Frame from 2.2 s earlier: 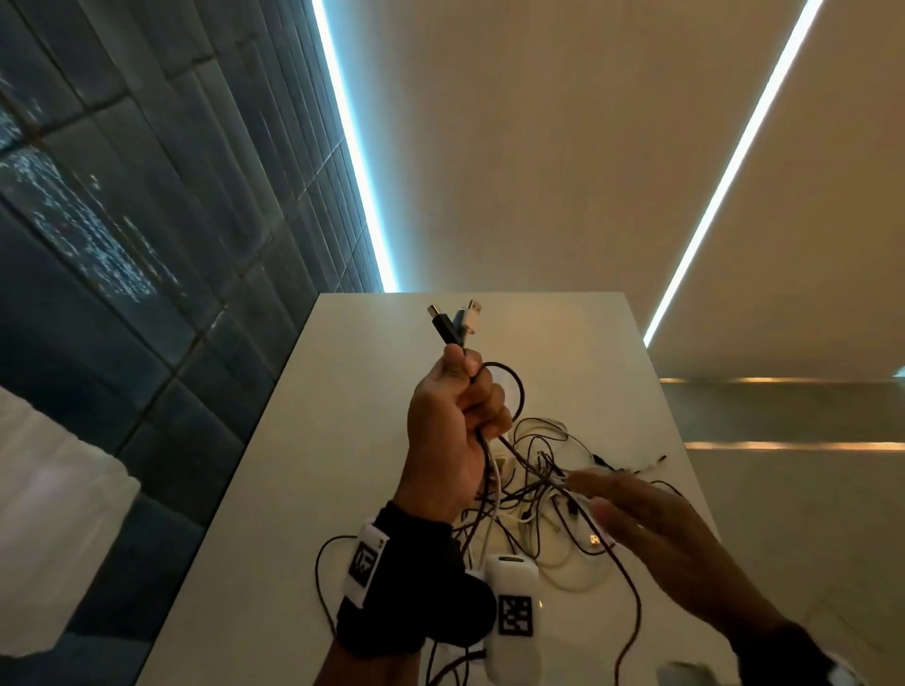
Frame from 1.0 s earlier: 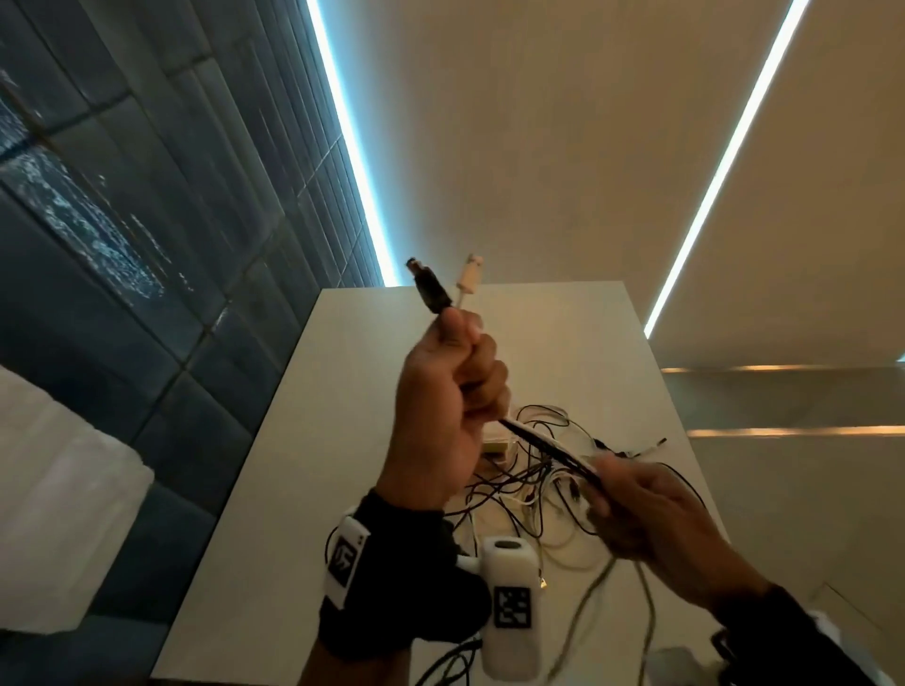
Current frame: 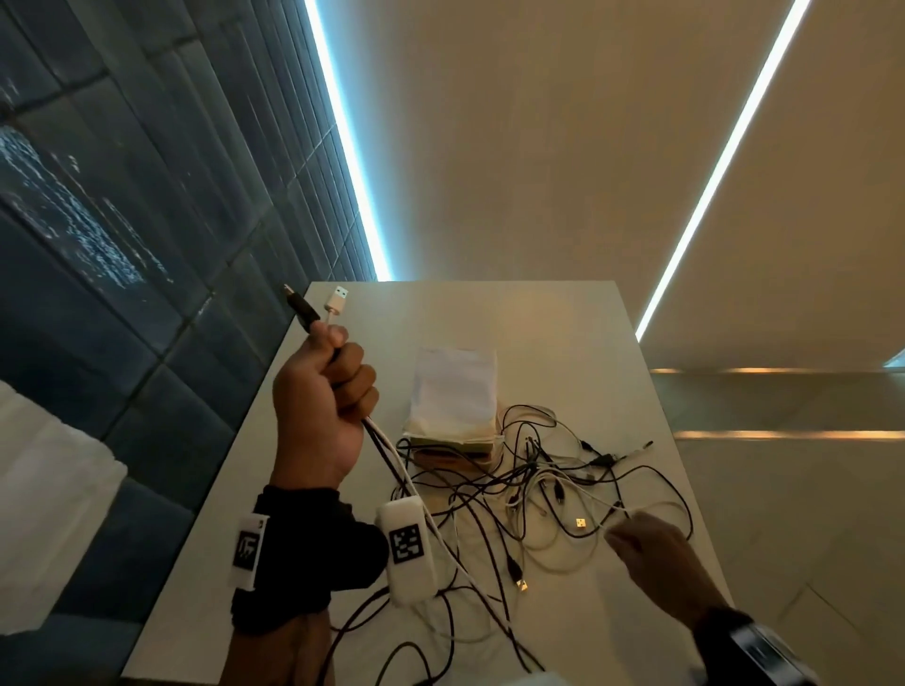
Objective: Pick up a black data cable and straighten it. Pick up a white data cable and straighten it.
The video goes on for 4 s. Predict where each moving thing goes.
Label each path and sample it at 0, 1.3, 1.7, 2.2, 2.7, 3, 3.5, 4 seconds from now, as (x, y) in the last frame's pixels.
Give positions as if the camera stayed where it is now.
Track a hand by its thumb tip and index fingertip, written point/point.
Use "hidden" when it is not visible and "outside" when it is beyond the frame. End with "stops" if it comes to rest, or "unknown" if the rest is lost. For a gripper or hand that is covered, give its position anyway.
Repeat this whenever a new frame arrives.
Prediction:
bunch of black and white data cables: (322, 337) (442, 370) (442, 379) (378, 360) (337, 336) (346, 351) (368, 349) (345, 349)
white data cable: (601, 521) (497, 383) (469, 399) (418, 428) (395, 419) (412, 408) (411, 372) (396, 380)
left hand: (330, 325)/(338, 345) (481, 371)/(482, 367) (476, 371)/(478, 379) (388, 342)/(409, 364) (340, 320)/(358, 340) (354, 335)/(371, 358) (368, 335)/(382, 354) (352, 337)/(364, 354)
right hand: (612, 542)/(618, 559) (496, 352)/(494, 360) (462, 337)/(465, 347) (446, 402)/(439, 428) (435, 436)/(436, 461) (457, 403)/(456, 420) (425, 418)/(427, 442) (452, 438)/(459, 464)

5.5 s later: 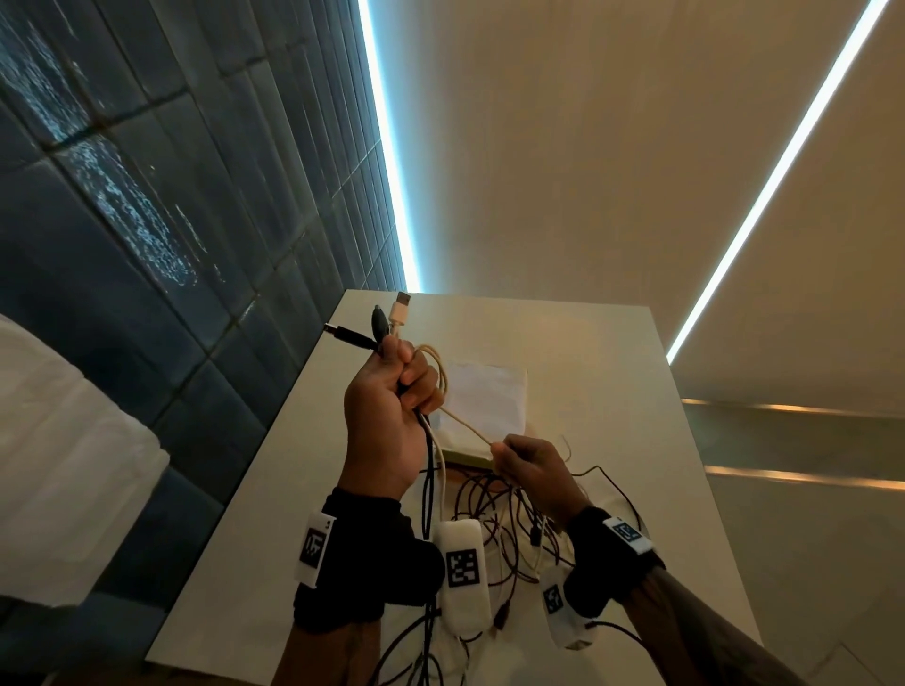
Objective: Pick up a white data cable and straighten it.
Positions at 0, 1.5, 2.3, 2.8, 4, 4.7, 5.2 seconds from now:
bunch of black and white data cables: (386, 351) (407, 348) (405, 380) (427, 372) (421, 380) (412, 367) (385, 364)
white data cable: (441, 385) (458, 377) (454, 404) (463, 395) (462, 386) (458, 387) (436, 387)
tangle of black and white cables: (503, 516) (503, 516) (493, 479) (499, 491) (495, 457) (494, 486) (500, 506)
left hand: (399, 342)/(408, 361) (411, 334)/(425, 354) (411, 370)/(427, 391) (428, 360)/(447, 375) (425, 369)/(450, 380) (422, 355)/(432, 378) (394, 350)/(406, 373)
right hand: (491, 443)/(501, 473) (488, 439)/(500, 472) (506, 393)/(507, 407) (479, 418)/(483, 441) (491, 391)/(486, 403) (481, 434)/(490, 476) (479, 456)/(484, 491)

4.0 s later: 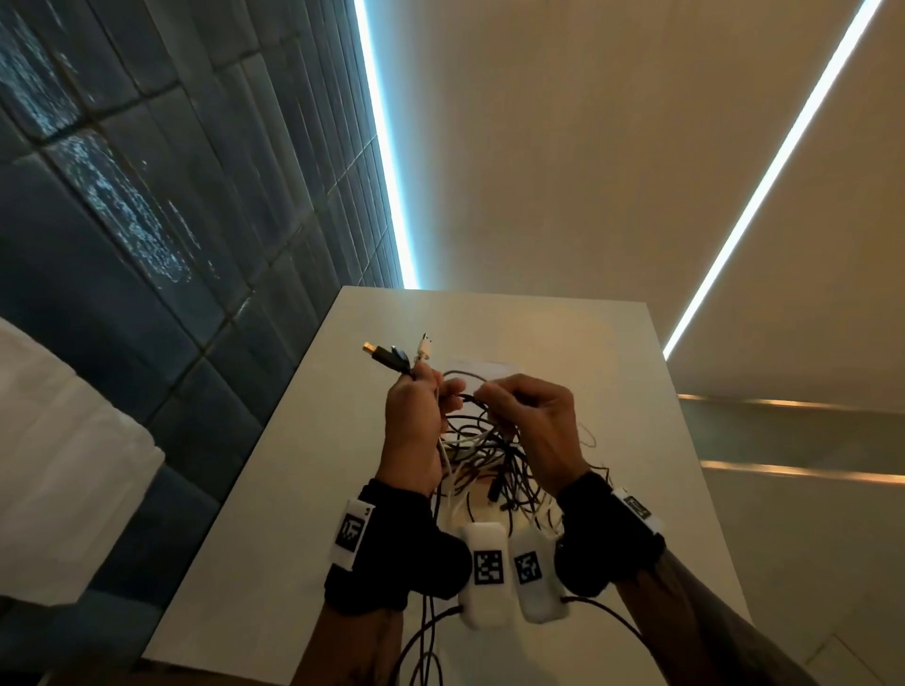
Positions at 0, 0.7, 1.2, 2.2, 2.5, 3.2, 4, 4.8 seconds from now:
bunch of black and white data cables: (417, 376) (407, 363) (380, 360) (453, 384) (433, 377) (411, 378) (396, 371) (436, 389)
white data cable: (458, 382) (454, 383) (432, 383) (472, 412) (478, 390) (461, 391) (440, 388) (470, 407)
tangle of black and white cables: (491, 453) (490, 482) (497, 502) (509, 451) (515, 437) (505, 471) (500, 504) (500, 481)
left hand: (420, 365)/(446, 376) (418, 351)/(428, 373) (389, 346)/(402, 369) (457, 377)/(480, 385) (439, 363)/(450, 375) (419, 365)/(432, 381) (406, 358)/(417, 383) (444, 380)/(469, 397)
right hand: (486, 386)/(482, 399) (477, 430)/(486, 472) (476, 452)/(480, 487) (494, 422)/(493, 413) (490, 452)/(498, 421) (528, 449)/(517, 448) (472, 444)/(478, 474) (465, 428)/(481, 434)

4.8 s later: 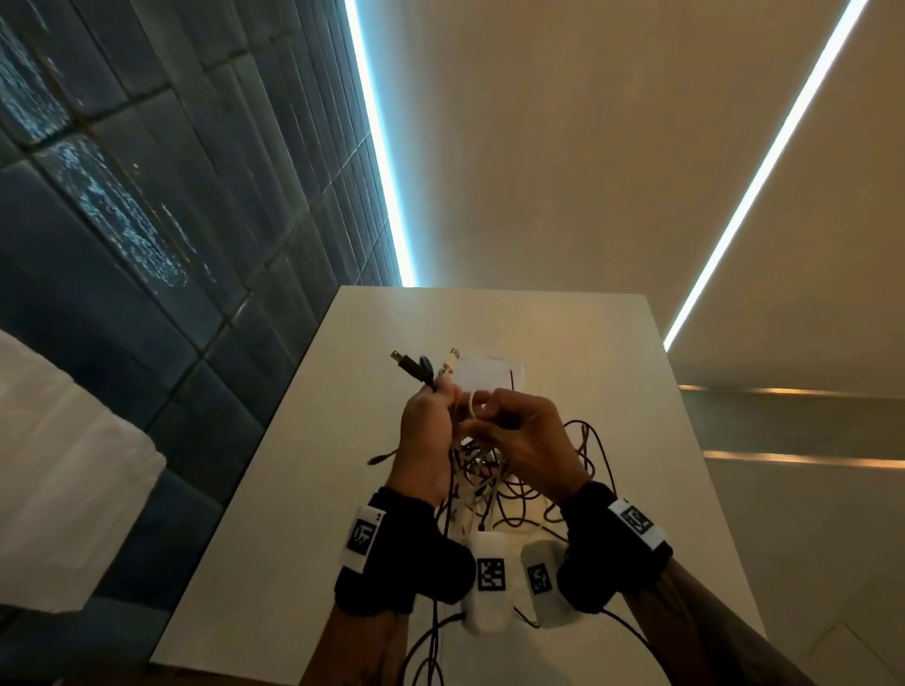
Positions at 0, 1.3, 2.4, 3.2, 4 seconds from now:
bunch of black and white data cables: (436, 388) (398, 369) (387, 360) (445, 375) (385, 374)
white data cable: (471, 405) (450, 382) (430, 394) (485, 402) (435, 393)
tangle of black and white cables: (502, 478) (516, 496) (511, 503) (517, 520) (531, 485)
left hand: (444, 378)/(469, 395) (409, 355)/(420, 375) (397, 345)/(412, 371) (452, 364)/(463, 387) (392, 363)/(404, 380)
right hand: (466, 425)/(482, 431) (525, 490)/(538, 480) (508, 443)/(512, 457) (497, 450)/(506, 474) (567, 473)/(572, 473)

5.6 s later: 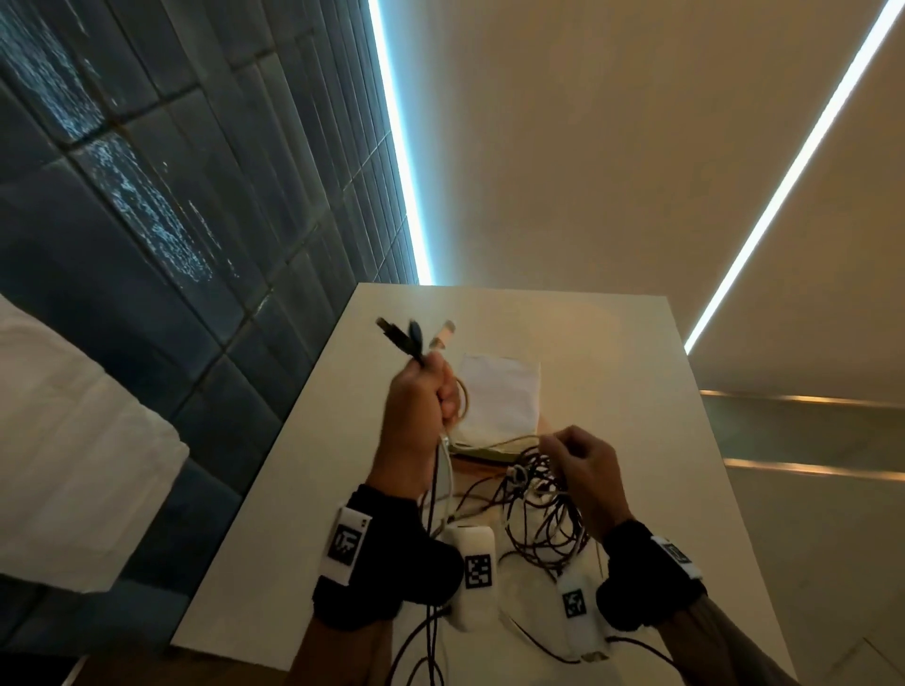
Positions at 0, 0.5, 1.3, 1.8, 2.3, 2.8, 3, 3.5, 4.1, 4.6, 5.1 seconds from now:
bunch of black and white data cables: (423, 362) (471, 389) (438, 406) (439, 424) (446, 428) (471, 444) (459, 437) (454, 436) (459, 432) (452, 428) (446, 429)
white data cable: (461, 405) (498, 428) (476, 449) (479, 446) (473, 461) hidden hidden hidden (487, 467) hidden hidden
tangle of black and white cables: (537, 502) (518, 488) (501, 463) (496, 521) (499, 468) (518, 464) (507, 460) (501, 447) (506, 445) (507, 455) (507, 459)
left hand: (436, 352)/(443, 382) (480, 381)/(496, 392) (449, 394)/(461, 420) (447, 413)/(456, 436) (459, 422)/(473, 450) (517, 455)/(510, 448) (508, 444)/(503, 452) (475, 437)/(492, 434) (487, 426)/(496, 426) (484, 430)/(491, 442) (485, 427)/(484, 437)
right hand: (542, 438)/(547, 458) (518, 448)/(519, 443) (531, 453)/(531, 465) (474, 498)/(490, 493) (520, 453)/(518, 464) (509, 426)/(520, 441) (497, 410)/(500, 439) (503, 455)/(496, 448) (524, 438)/(516, 445) (526, 441)/(530, 456) (541, 437)/(540, 440)

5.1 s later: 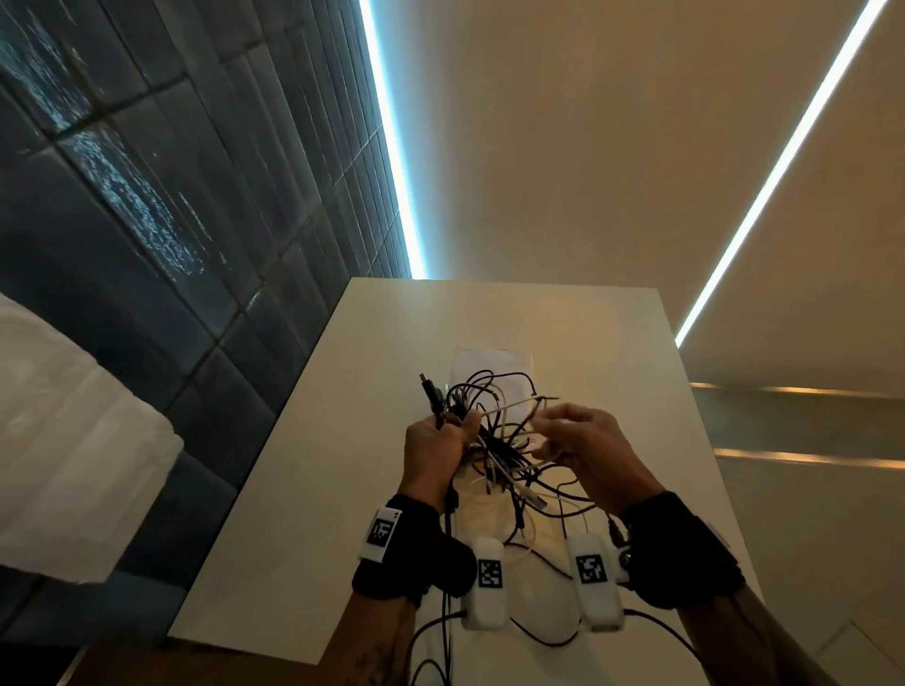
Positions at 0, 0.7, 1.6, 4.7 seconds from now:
bunch of black and white data cables: (440, 417) (480, 427) (428, 372) (431, 339)
white data cable: hidden hidden (463, 400) (491, 422)
tangle of black and white cables: (501, 446) (516, 486) (520, 503) (520, 503)
left hand: (478, 415)/(477, 425) (502, 431)/(494, 455) (441, 362)/(466, 371) (455, 336)/(461, 350)
right hand: (533, 423)/(532, 427) (515, 427)/(514, 453) (568, 449)/(565, 408) (745, 537)/(736, 529)

